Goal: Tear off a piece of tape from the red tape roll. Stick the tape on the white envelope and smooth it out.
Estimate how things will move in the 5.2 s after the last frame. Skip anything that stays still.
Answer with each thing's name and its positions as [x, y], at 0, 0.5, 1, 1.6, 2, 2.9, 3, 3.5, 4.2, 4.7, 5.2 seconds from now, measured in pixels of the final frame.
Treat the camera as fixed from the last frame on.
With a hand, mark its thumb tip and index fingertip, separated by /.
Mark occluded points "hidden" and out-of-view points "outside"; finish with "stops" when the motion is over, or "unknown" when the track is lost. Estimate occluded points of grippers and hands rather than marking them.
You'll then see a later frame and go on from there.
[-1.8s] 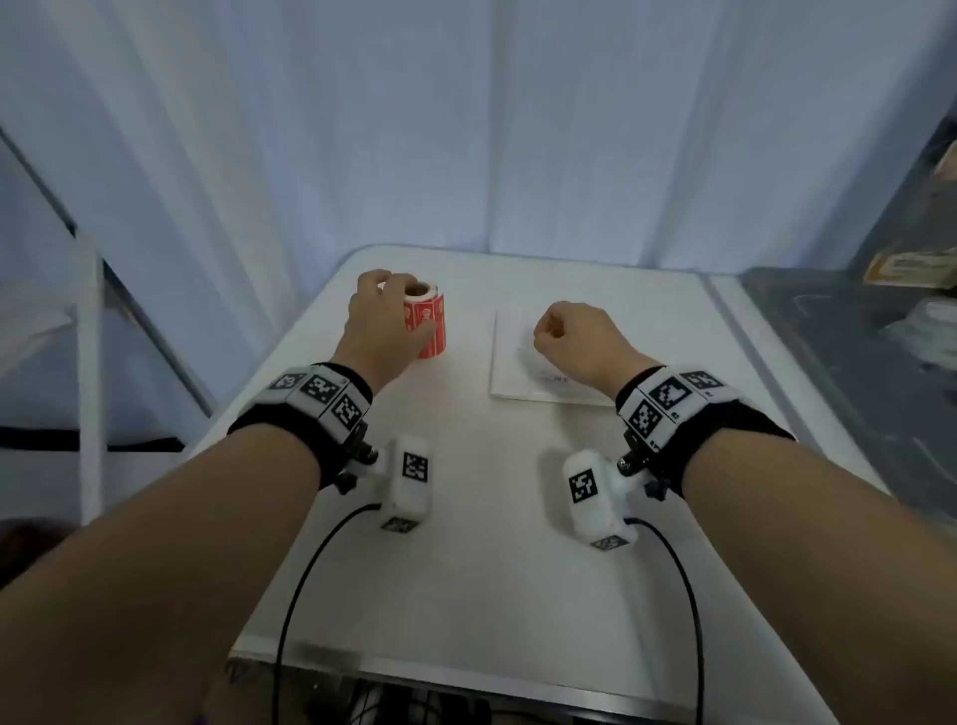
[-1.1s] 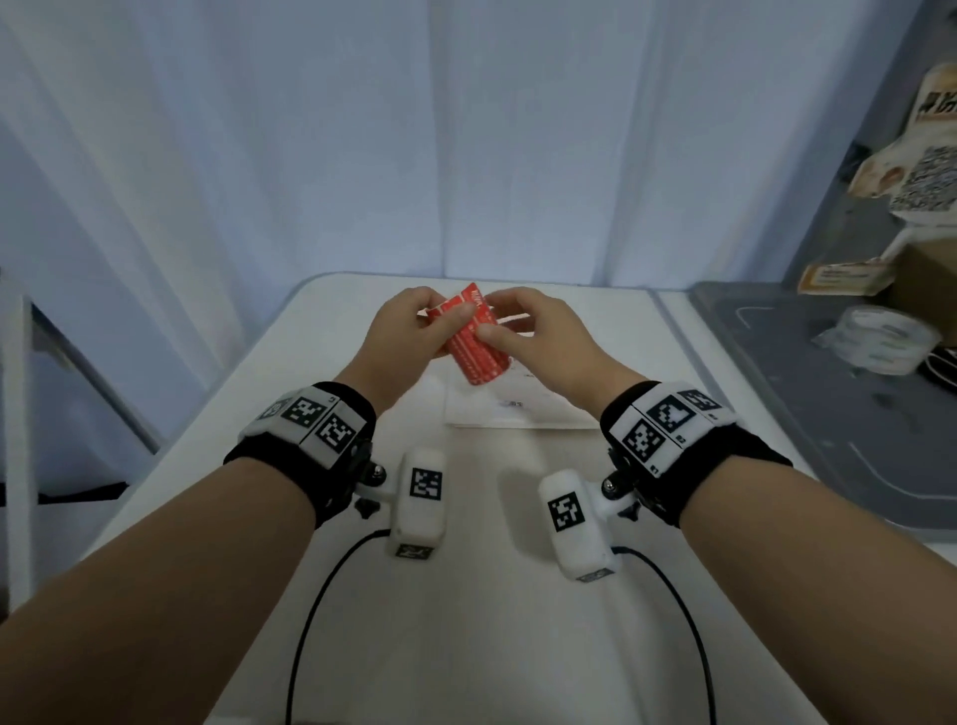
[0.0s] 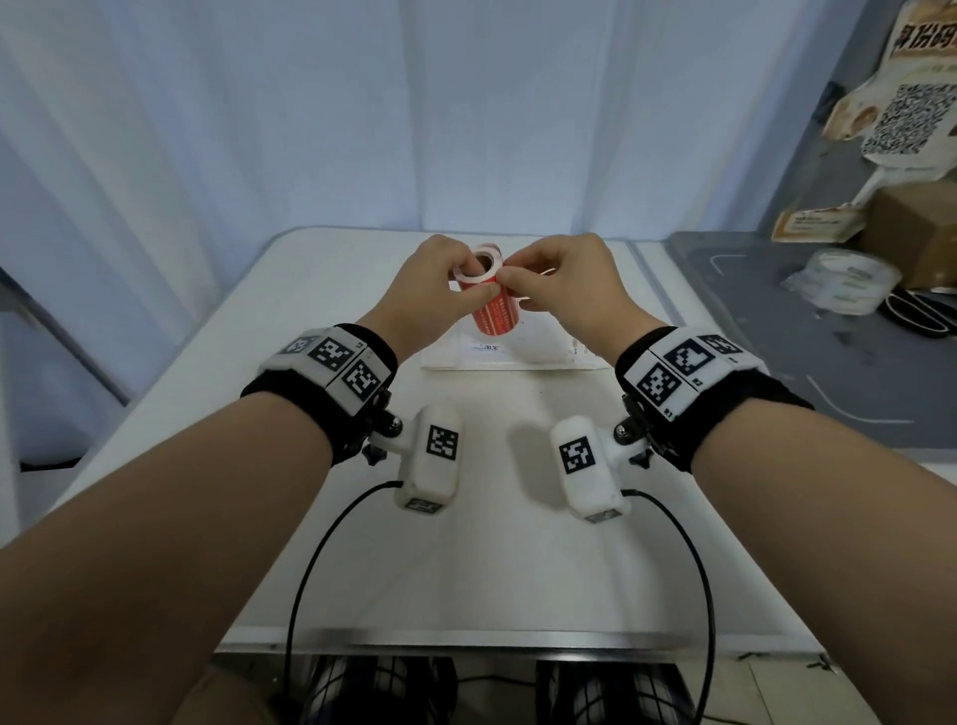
red tape roll: [490, 294] [484, 292] [467, 280] [379, 269] [350, 275] [342, 279] stops
piece of red tape: hidden hidden [497, 246] [515, 253] [462, 262] [492, 247] [496, 244] [472, 260] [466, 282] [465, 315] [466, 321]
left hand: [495, 288]/[485, 280] [493, 277]/[477, 282] [447, 246]/[440, 266] [383, 242]/[369, 269] [357, 258]/[337, 267] [500, 258]/[478, 245] [499, 254]/[481, 240] [462, 239]/[456, 247] [443, 325]/[445, 304] [451, 328]/[440, 311] [443, 332]/[439, 319]
right hand: [503, 269]/[504, 269] [504, 268]/[503, 273] [537, 245]/[535, 250] [544, 252]/[541, 254] [484, 259]/[479, 258] [502, 246]/[499, 248] [504, 243]/[504, 243] [478, 258]/[478, 265] [482, 288]/[487, 291] [479, 314]/[484, 321] [479, 320]/[488, 327]

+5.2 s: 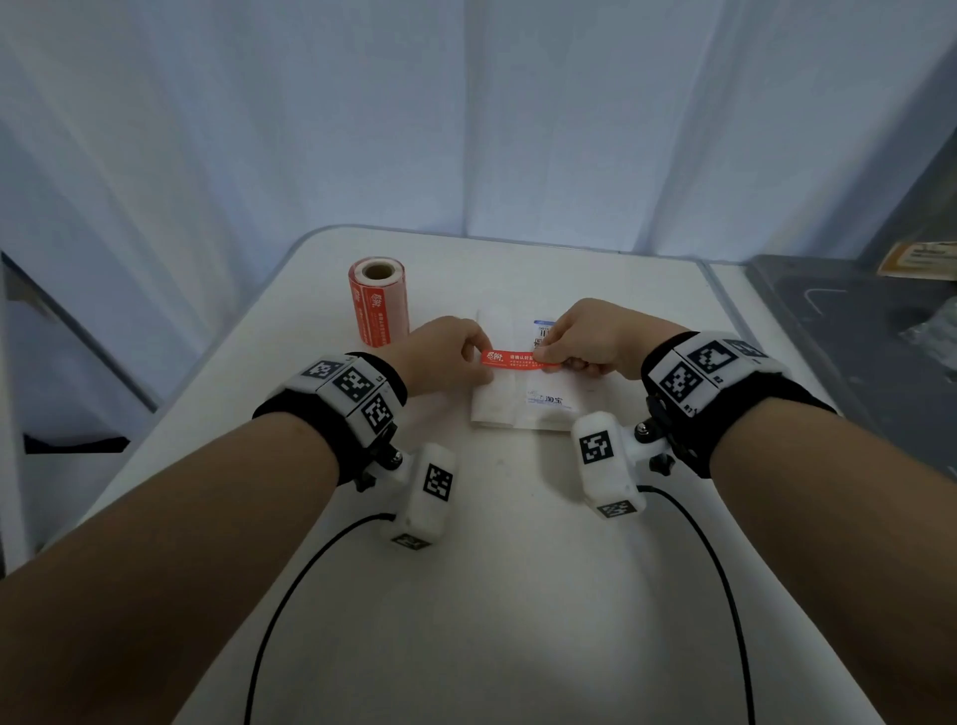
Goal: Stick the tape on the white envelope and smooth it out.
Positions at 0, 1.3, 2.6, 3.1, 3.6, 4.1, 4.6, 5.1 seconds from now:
piece of red tape: [520, 360] [523, 378] [523, 382] stops
left hand: [493, 372]/[487, 351] [499, 365]/[495, 363] [493, 374]/[476, 367] [465, 393]/[511, 362] [427, 379]/[466, 363] [449, 393]/[494, 367] [467, 387]/[520, 369] [457, 394]/[507, 371]
right hand: [535, 360]/[548, 372] [531, 378]/[538, 386] [545, 383]/[590, 376] [544, 408]/[519, 376] [561, 407]/[556, 407] [554, 408]/[535, 392] [551, 410]/[536, 381] [546, 416]/[520, 381]

